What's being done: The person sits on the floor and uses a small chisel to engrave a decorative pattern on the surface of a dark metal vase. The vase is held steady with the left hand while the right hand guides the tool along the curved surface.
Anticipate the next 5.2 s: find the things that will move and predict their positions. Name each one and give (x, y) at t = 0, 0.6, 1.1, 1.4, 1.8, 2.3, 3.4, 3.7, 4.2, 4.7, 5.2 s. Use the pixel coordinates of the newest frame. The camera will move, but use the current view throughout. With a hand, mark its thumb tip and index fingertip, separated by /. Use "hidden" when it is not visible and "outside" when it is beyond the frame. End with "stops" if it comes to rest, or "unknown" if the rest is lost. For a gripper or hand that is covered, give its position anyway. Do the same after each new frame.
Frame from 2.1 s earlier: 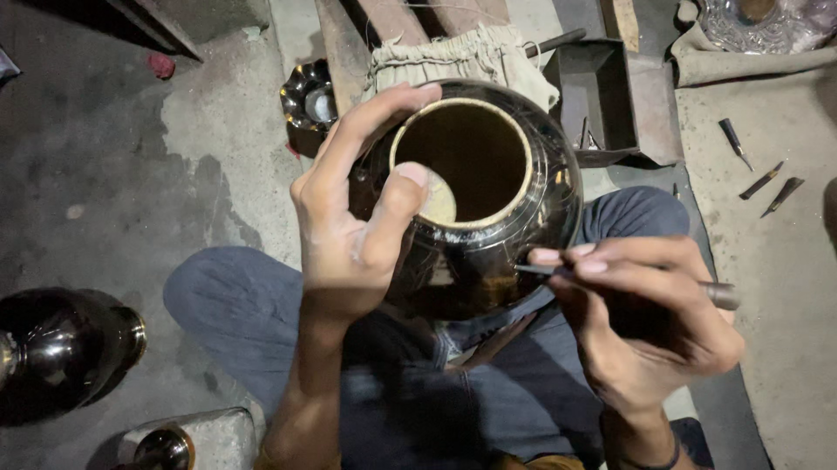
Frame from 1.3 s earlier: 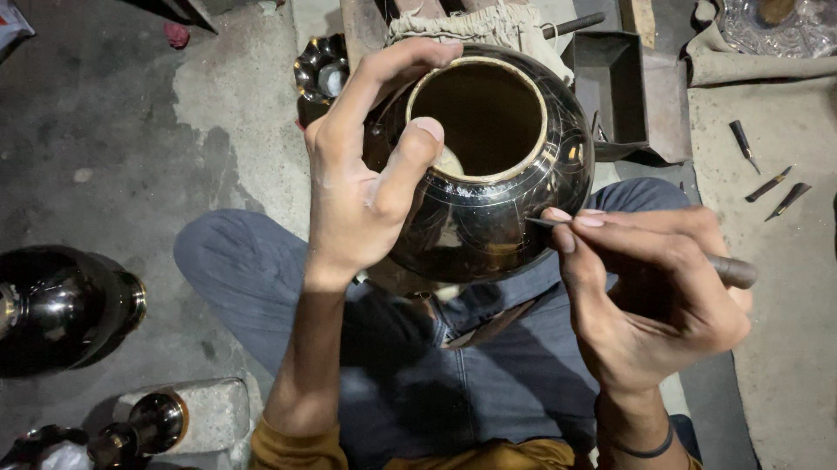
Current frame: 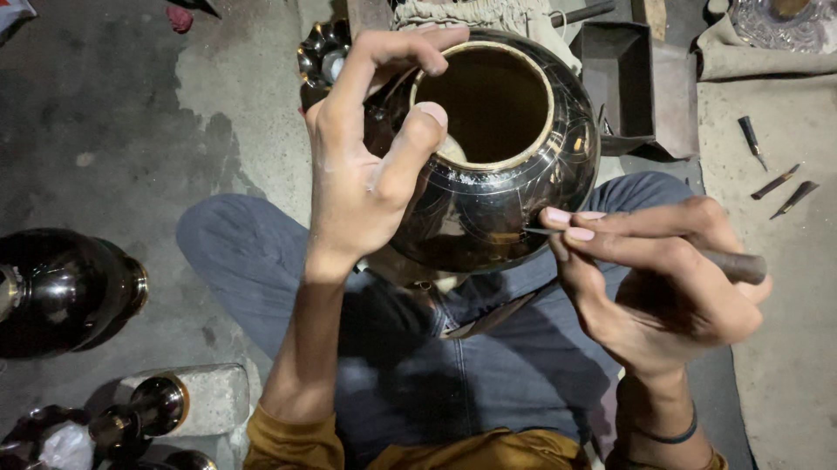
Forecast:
small metal engraving chisel: (643, 248) (646, 246) (646, 255) (648, 254) (650, 236) (650, 245) (649, 252) (654, 214) (607, 178) (615, 178) (625, 177)
left hand: (425, 111)/(434, 66) (435, 105)/(432, 66) (430, 116)/(424, 76) (434, 111)/(424, 73) (429, 114)/(427, 67) (432, 114)/(426, 75) (432, 111)/(422, 85) (434, 110)/(420, 86) (436, 110)/(422, 88) (434, 114)/(424, 92) (435, 112)/(420, 78)
right hand: (563, 231)/(587, 239) (554, 223)/(585, 230) (556, 232)/(588, 238) (557, 231)/(590, 236) (568, 214)/(597, 213) (561, 221)/(589, 229) (561, 221)/(591, 232) (564, 208)/(585, 196) (522, 227)/(503, 172) (520, 219)/(531, 192) (532, 214)/(551, 195)

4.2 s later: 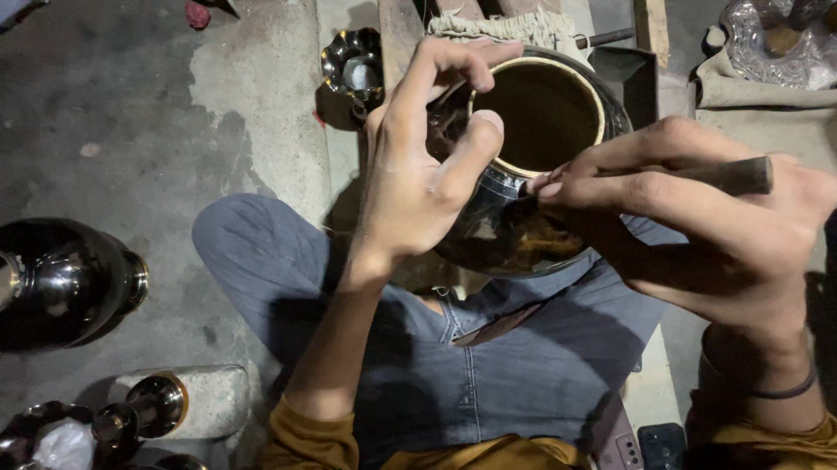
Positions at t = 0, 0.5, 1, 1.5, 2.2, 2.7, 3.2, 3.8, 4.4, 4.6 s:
small metal engraving chisel: (650, 181) (658, 181) (664, 182) (685, 198) (678, 189) (672, 182) (662, 173) (672, 178) (675, 183) (680, 187)
right hand: (566, 224)/(556, 173) (563, 217)/(580, 192) (573, 213)/(596, 196) (586, 229)/(610, 209) (769, 162)/(829, 122) (591, 218)/(584, 184) (584, 212)/(579, 176) (585, 209)/(594, 172) (583, 214)/(606, 177) (585, 218)/(614, 192)

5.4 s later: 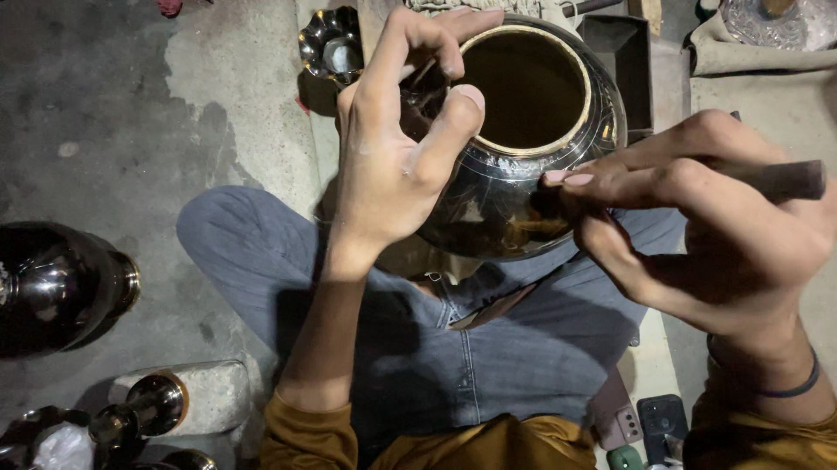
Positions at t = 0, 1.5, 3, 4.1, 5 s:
small metal engraving chisel: (683, 180) (709, 212) (682, 156) (698, 185) (705, 189)
right hand: (577, 208)/(604, 182) (605, 220)/(623, 206) (581, 206)/(601, 178) (591, 234)/(612, 201) (622, 192)/(640, 178)

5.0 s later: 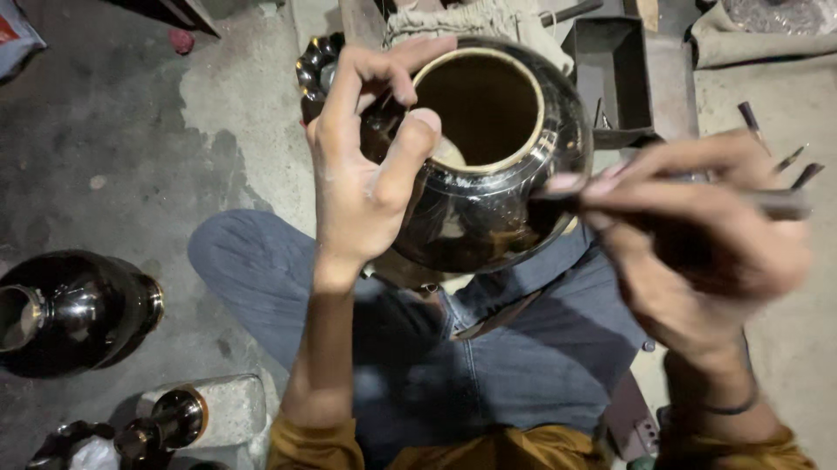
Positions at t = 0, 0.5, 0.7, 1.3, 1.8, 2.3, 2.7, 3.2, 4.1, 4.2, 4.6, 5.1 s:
small metal engraving chisel: (670, 201) (643, 181) (655, 241) (554, 291) (620, 234) (640, 223) (637, 184) (651, 203) (612, 164) (614, 164) (615, 167) (615, 178)
left hand: (422, 116)/(405, 105) (422, 114)/(405, 108) (422, 113)/(405, 107) (424, 111)/(410, 99) (412, 63)/(458, 17) (410, 48)/(439, 13) (407, 81)/(417, 28) (433, 56)/(445, 11) (423, 76)/(447, 23) stops
right hand: (591, 207)/(607, 192) (610, 192)/(624, 190) (582, 233)/(622, 258) (487, 311)/(553, 304) (544, 226)/(576, 233) (570, 202)/(592, 208) (592, 157)/(610, 165) (608, 153)/(638, 176) (548, 175)/(574, 154) (552, 179)/(574, 162) (547, 178)/(570, 165) (545, 188)/(570, 175)

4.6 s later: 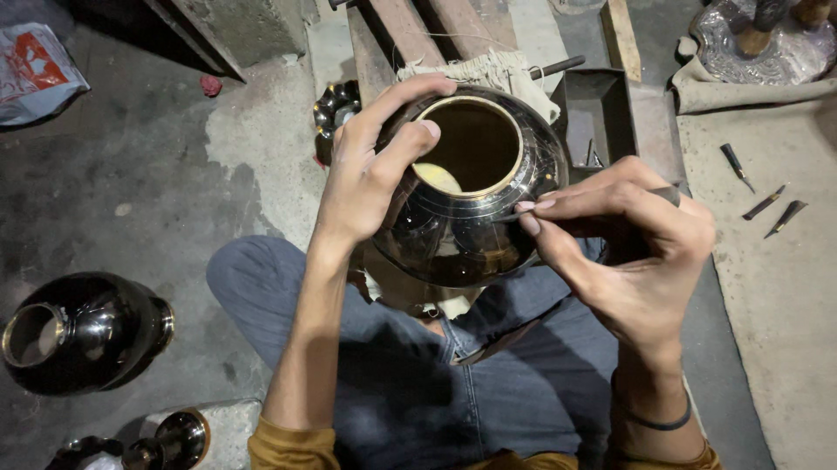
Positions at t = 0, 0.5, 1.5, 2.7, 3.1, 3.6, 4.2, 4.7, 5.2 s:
small metal engraving chisel: (588, 208) (590, 217) (594, 241) (609, 230) (609, 232) (610, 232) (611, 239) (609, 254) (604, 235)
right hand: (532, 216)/(550, 205) (530, 224)/(551, 213) (545, 253)/(561, 241) (553, 209)/(566, 210) (554, 209)/(566, 216) (553, 221)/(566, 219) (550, 227)/(567, 225) (548, 247)/(568, 252) (554, 227)/(573, 223)

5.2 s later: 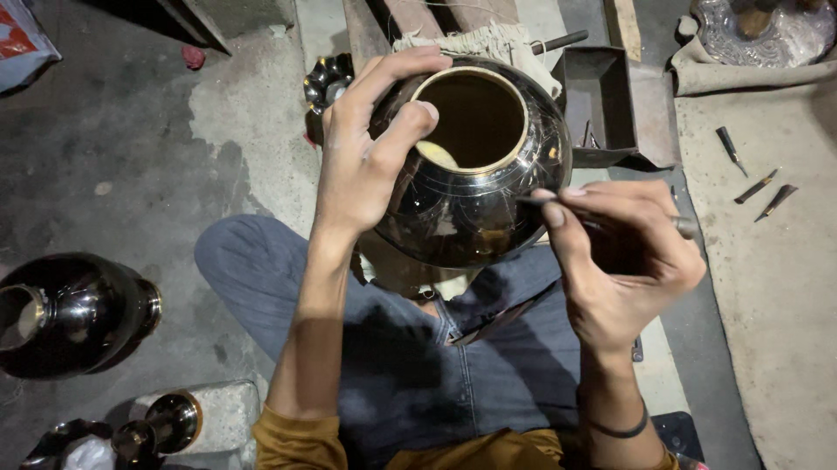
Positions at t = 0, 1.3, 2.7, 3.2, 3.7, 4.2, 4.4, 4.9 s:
right hand: (556, 205)/(576, 200) (549, 195)/(569, 193) (549, 204)/(566, 199) (545, 191)/(564, 190) (542, 194)/(560, 193) (543, 196)/(562, 194) (544, 195)/(562, 194) (544, 205)/(561, 206)

